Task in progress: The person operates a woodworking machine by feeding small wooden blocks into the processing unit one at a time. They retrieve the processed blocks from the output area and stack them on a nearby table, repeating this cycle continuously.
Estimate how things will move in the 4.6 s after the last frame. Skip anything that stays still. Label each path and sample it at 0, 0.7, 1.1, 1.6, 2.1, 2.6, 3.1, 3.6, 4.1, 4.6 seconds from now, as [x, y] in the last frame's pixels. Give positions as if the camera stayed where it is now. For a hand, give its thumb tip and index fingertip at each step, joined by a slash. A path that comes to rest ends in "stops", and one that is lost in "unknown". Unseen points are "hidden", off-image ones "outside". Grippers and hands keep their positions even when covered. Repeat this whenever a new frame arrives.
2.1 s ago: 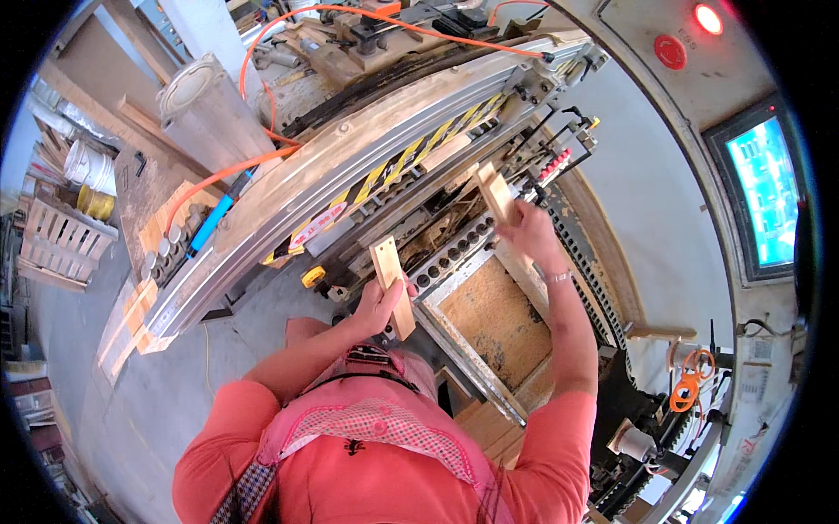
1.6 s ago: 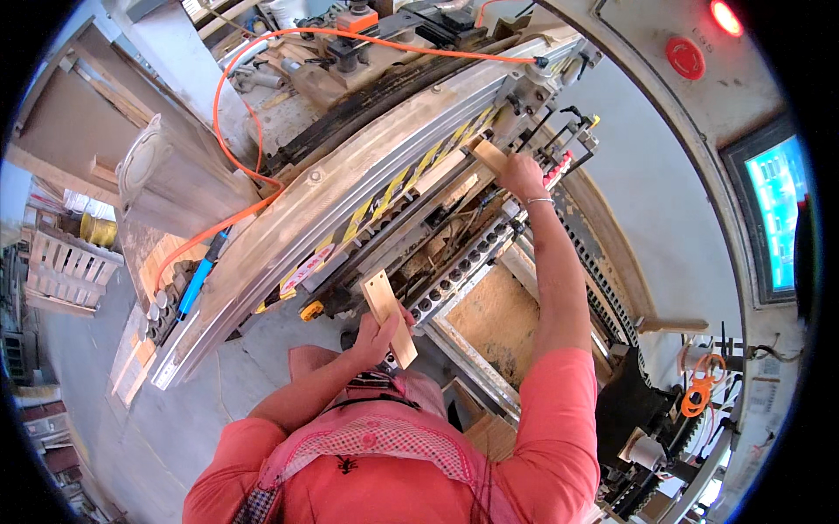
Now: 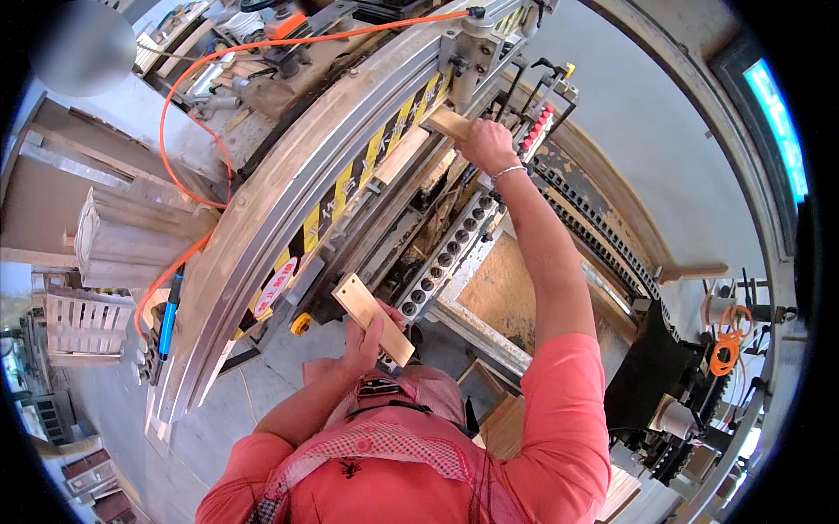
small wooden block: [374, 320] [376, 320] [375, 320] [379, 318] [382, 319] [397, 317] [399, 317] [388, 318] stops
left hand: [381, 317]/[390, 313] [382, 317]/[391, 313] [382, 318]/[390, 312] [383, 316]/[393, 307] [388, 317]/[395, 309] [409, 324]/[409, 319] [410, 322]/[412, 318] [400, 321]/[402, 312] stops

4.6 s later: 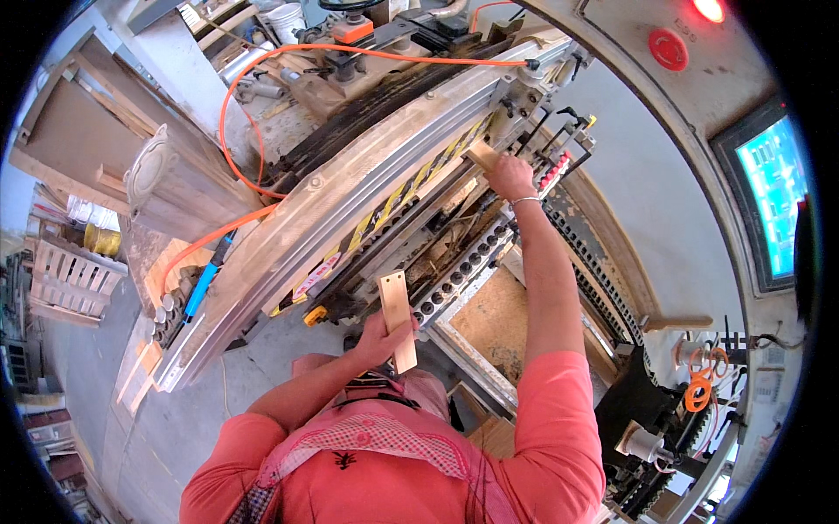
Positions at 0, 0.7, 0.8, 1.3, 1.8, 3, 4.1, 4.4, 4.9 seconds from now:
small wooden block: [399, 322] [397, 321] [397, 321] [396, 323] [401, 322] [181, 336] hidden hidden hidden
small wooden block: [490, 161] [482, 164] [481, 164] [481, 163] [481, 162] [491, 179] stops
left hand: [409, 325]/[412, 319] [408, 325]/[411, 319] [408, 324]/[411, 319] [407, 328]/[410, 317] [413, 328]/[415, 321] [180, 341]/[180, 335] [187, 319]/[188, 316] [237, 359]/[236, 352] [262, 356]/[265, 348]
right hand: [489, 173]/[502, 167] [480, 181]/[499, 171] [479, 182]/[499, 172] [480, 179]/[496, 173] [485, 177]/[495, 174] [475, 267]/[489, 251] [470, 436]/[480, 435] [536, 493]/[545, 498] [538, 500]/[547, 513]

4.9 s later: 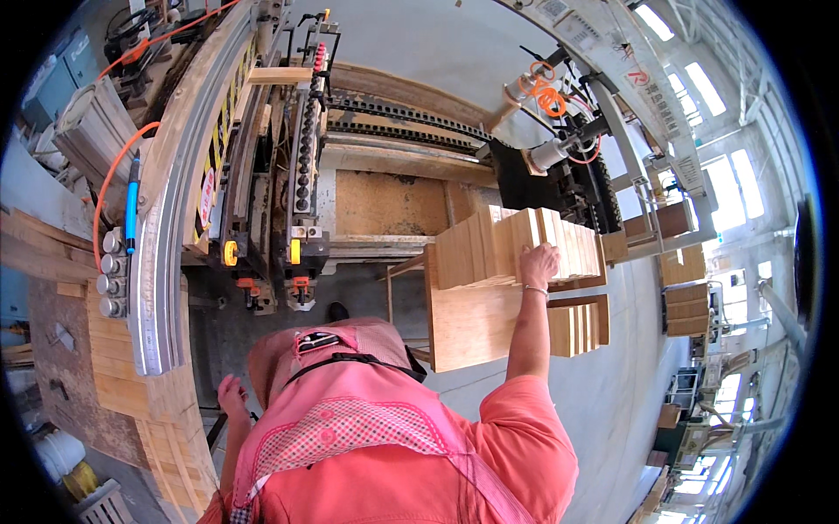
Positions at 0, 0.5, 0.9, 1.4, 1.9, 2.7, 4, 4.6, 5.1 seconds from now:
small wooden block: [281, 76] [281, 76] [281, 76] [281, 76] [274, 74] [292, 79] [275, 189] [275, 194] [275, 186]
small wooden block: [526, 241] [526, 241] [439, 170] [275, 75] [276, 73] [296, 77] [271, 81] stops
left hand: [236, 381]/[231, 374] [236, 376]/[234, 368] [242, 351]/[239, 344] [266, 271]/[263, 265] [291, 188]/[288, 182] [305, 181]/[295, 172] [285, 203]/[280, 195] [283, 207]/[279, 199] [285, 200]/[281, 193]
right hand: [526, 248]/[543, 250] [525, 250]/[544, 254] [451, 197]/[464, 184] [292, 87]/[297, 74] [295, 84]/[299, 75] [317, 96]/[317, 86] [282, 95]/[290, 82] stops

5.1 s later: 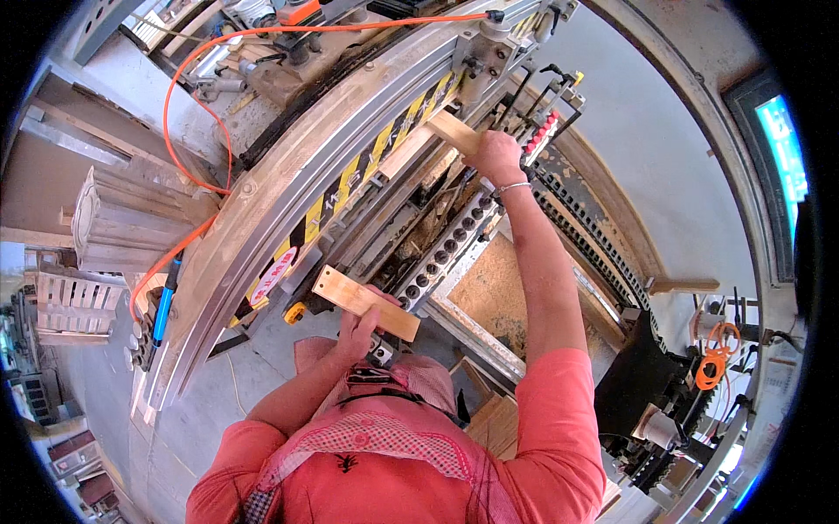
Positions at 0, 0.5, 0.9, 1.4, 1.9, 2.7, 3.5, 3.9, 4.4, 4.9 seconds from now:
small wooden block: [366, 304] [367, 304] [368, 306] [366, 307] [367, 306] [384, 302] [374, 304] stops
left hand: [376, 309]/[380, 294] [377, 311]/[382, 299] [380, 311]/[385, 298] [377, 316]/[381, 300] [377, 312]/[380, 297] [395, 306]/[403, 307] [387, 310]/[395, 305] stops

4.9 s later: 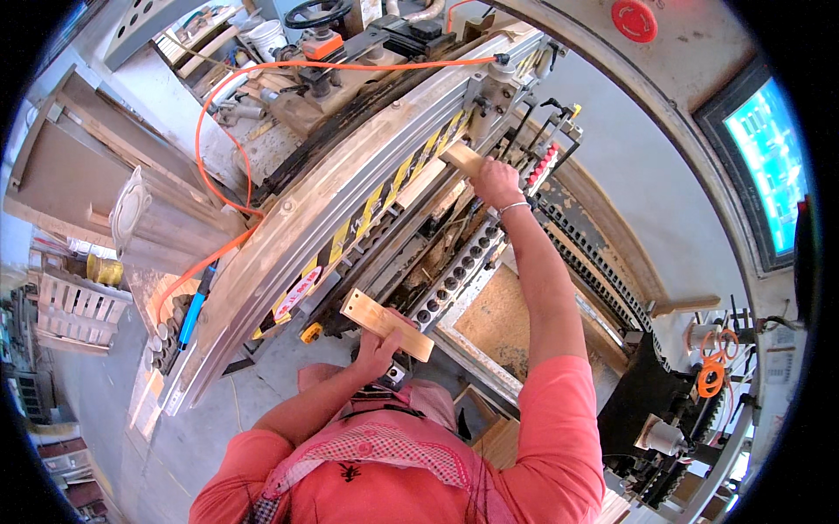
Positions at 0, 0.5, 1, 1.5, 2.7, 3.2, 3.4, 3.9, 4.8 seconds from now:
small wooden block: [388, 326] [387, 327] [384, 329] [323, 366] [197, 329] [202, 326] [204, 323] [201, 328] hidden
small wooden block: [471, 164] [472, 162] [472, 161] [473, 164] [471, 187] stops
left hand: [399, 331]/[405, 324] [397, 337]/[401, 322] [397, 336]/[403, 324] [331, 366]/[330, 352] [193, 331]/[193, 328] [186, 313]/[180, 305] [182, 303]/[186, 301] [189, 320]/[191, 317] [206, 351]/[199, 353]
right hand: [475, 180]/[488, 172] [475, 179]/[490, 170] [477, 176]/[486, 169] [479, 170]/[495, 164] [493, 313]/[501, 301] [482, 344]/[490, 331] [487, 358]/[494, 347] [502, 370]/[512, 365] [578, 489]/[580, 493]

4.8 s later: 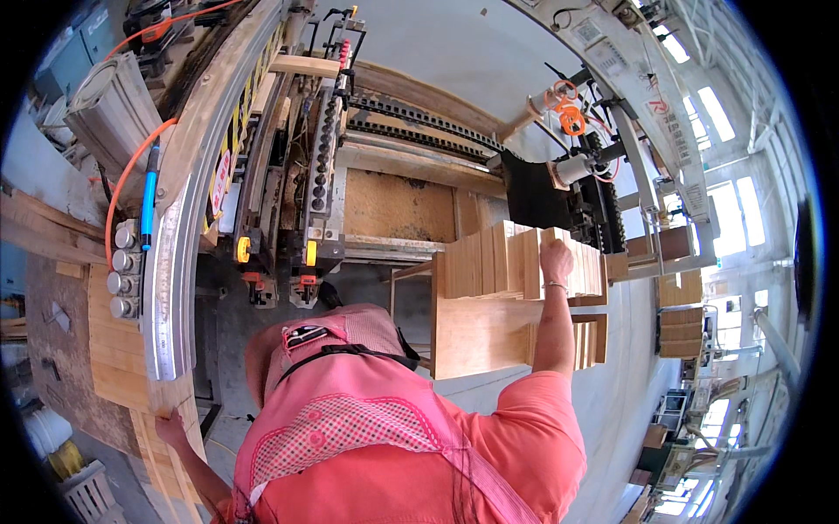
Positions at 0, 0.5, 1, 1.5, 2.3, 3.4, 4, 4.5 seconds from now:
small wooden block: [305, 65] [305, 65] [305, 65] [305, 65] [318, 113] [307, 191] stops
small wooden block: [551, 257] [553, 260] [504, 175] [321, 67] [318, 112] [297, 72] stops
left hand: [174, 406]/[171, 415] [173, 408]/[170, 412] [178, 415]/[174, 417] [229, 408]/[222, 406] [332, 167]/[313, 155] [320, 206]/[312, 194] stops
right hand: [546, 243]/[551, 248] [555, 266]/[566, 266] [508, 195]/[518, 188] [335, 80]/[341, 68] [347, 126]/[341, 115] [307, 85]/[316, 74] [305, 82]/[313, 75] [300, 80]/[307, 74]

